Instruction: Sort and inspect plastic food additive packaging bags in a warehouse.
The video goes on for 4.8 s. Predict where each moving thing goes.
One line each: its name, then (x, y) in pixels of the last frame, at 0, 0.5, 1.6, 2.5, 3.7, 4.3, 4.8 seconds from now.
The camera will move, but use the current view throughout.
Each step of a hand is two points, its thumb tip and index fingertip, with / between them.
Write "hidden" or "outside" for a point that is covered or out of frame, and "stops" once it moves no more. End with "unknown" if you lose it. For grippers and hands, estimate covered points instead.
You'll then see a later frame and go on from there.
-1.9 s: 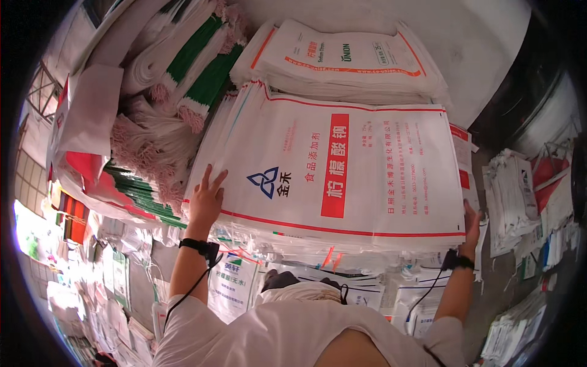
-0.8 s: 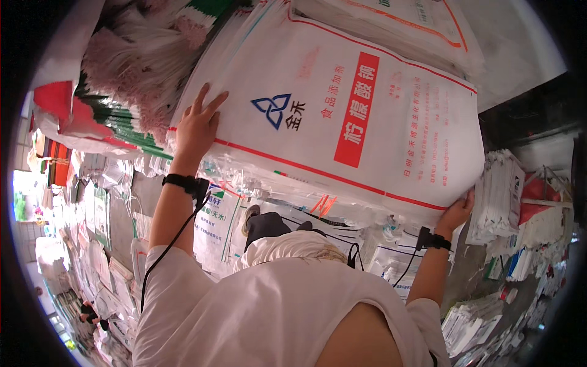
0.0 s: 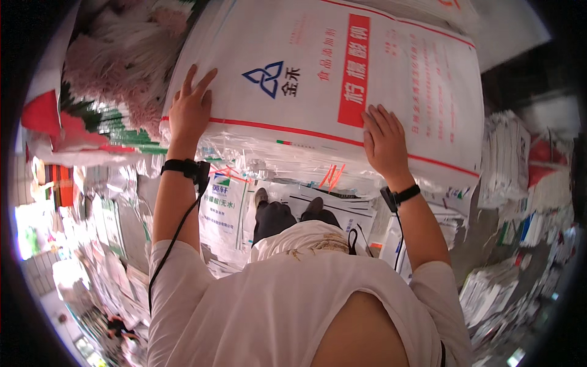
bundle of white bags with red print: (354, 72) (354, 72) (354, 72) (365, 77) (369, 81) (350, 82) (350, 82)
left hand: (206, 93)/(215, 71) (205, 88)/(213, 66) (171, 214)/(175, 200) (284, 146)/(300, 130) (295, 111)/(314, 90) (263, 157)/(289, 137) (189, 253)/(189, 248)
right hand: (368, 132)/(367, 113) (365, 165)/(370, 148) (289, 179)/(295, 168) (317, 149)/(348, 131) (396, 170)/(406, 153) (309, 180)/(315, 166) (208, 163)/(193, 149)

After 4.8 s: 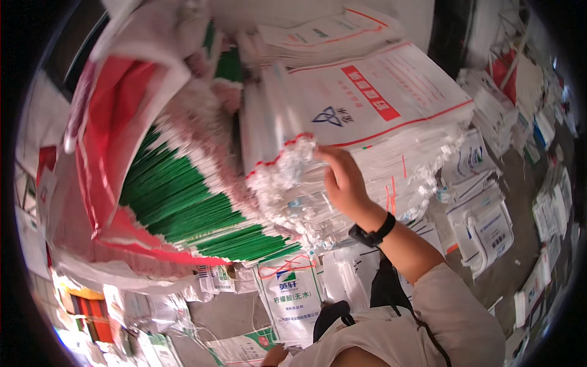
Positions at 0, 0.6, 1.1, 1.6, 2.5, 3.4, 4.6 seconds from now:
left hand: (289, 346)/(286, 341) (300, 363)/(301, 359) (296, 366)/(297, 365) (247, 352)/(249, 351) (196, 365)/(200, 365) outside outside
right hand: (332, 170)/(322, 154) (323, 145)/(315, 125) (309, 234)/(302, 229) (265, 252)/(267, 251) (185, 282)/(187, 282) (149, 328)/(152, 328) (124, 334)/(126, 334)

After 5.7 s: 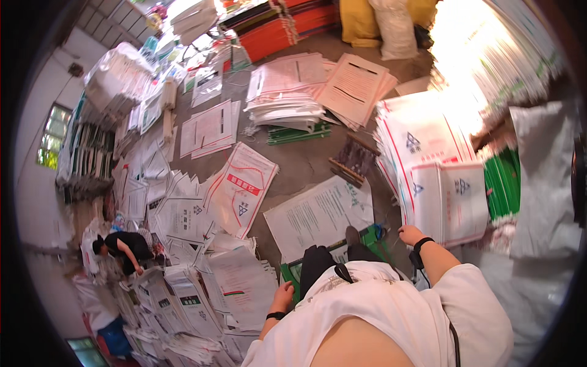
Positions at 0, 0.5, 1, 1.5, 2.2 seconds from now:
left hand: (294, 287)/(293, 282) (300, 258)/(298, 255) (339, 238)/(340, 241) (373, 212)/(375, 215) (375, 201)/(369, 202)
right hand: (401, 235)/(399, 233) (347, 203)/(347, 199) (325, 172)/(325, 170) (331, 159)/(331, 161) (313, 179)/(314, 186)

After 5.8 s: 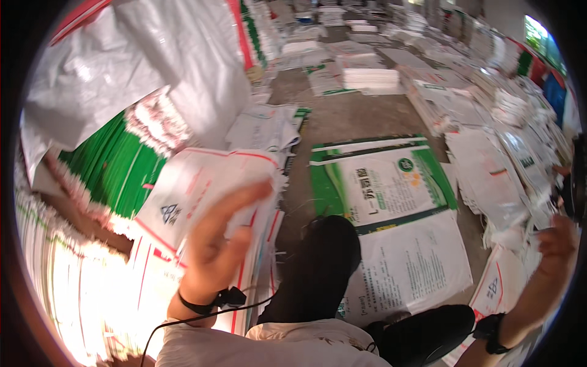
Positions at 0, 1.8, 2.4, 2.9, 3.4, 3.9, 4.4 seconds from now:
bundle of white bags with red print and blue edge: (216, 202) (187, 216) (194, 218) (226, 207) (379, 127) (419, 151) (383, 203)
left hand: (248, 228)/(256, 190) (272, 304)/(268, 264) (199, 282)/(188, 276) (204, 249)/(216, 244) (316, 148)/(313, 135) (373, 138)/(369, 132) (339, 213)/(336, 209)
right hand: (562, 253)/(558, 231) (284, 248)/(283, 224) (285, 221)/(288, 210) (302, 182)/(297, 165) (458, 122)/(455, 110) (484, 188)/(486, 182) (400, 268)/(405, 267)

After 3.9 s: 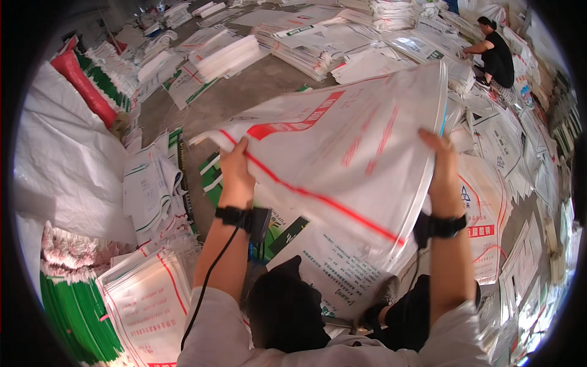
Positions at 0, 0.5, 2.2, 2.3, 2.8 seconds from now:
bundle of white bags with red print and blue edge: (307, 128) (304, 185) stops
left hand: (243, 141)/(237, 134) (267, 220)/(262, 216) (261, 288)/(261, 283) (258, 293)/(257, 289) (252, 308)/(251, 305)
right hand: (423, 141)/(421, 127) (360, 239)/(366, 233) (432, 307)/(430, 306) (403, 307)/(400, 307) (382, 285)/(380, 286)

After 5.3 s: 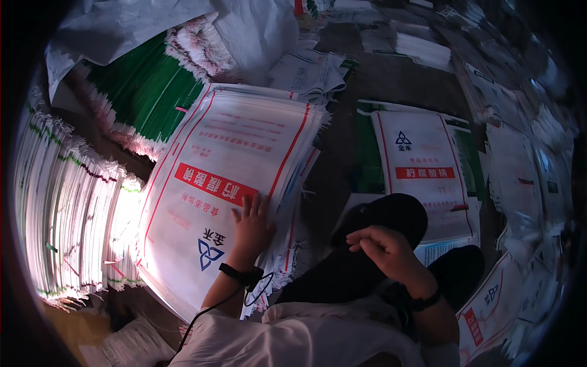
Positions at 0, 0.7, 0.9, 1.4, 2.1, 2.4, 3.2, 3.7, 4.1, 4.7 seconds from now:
bundle of white bags with red print and blue edge: (425, 172) (425, 172) (425, 172) (432, 176) (417, 173) (423, 176) (436, 167) (436, 170) (426, 153) (426, 153)
left hand: (271, 225)/(265, 198) (260, 200)/(255, 184) (245, 168)/(238, 150) (236, 163)/(233, 147) (227, 161)/(224, 148) (233, 162)/(230, 149) (230, 165)/(226, 150) (241, 167)/(236, 151) (247, 167)/(239, 150) (250, 165)/(242, 148)
right hand: (363, 242)/(353, 238) (359, 204)/(351, 200) (369, 146)/(362, 139) (430, 227)/(434, 232) (421, 236)/(419, 244) (426, 238)/(426, 241) (439, 226)/(439, 232) (445, 229)/(444, 232) (334, 121)/(333, 115) (298, 118)/(296, 113)

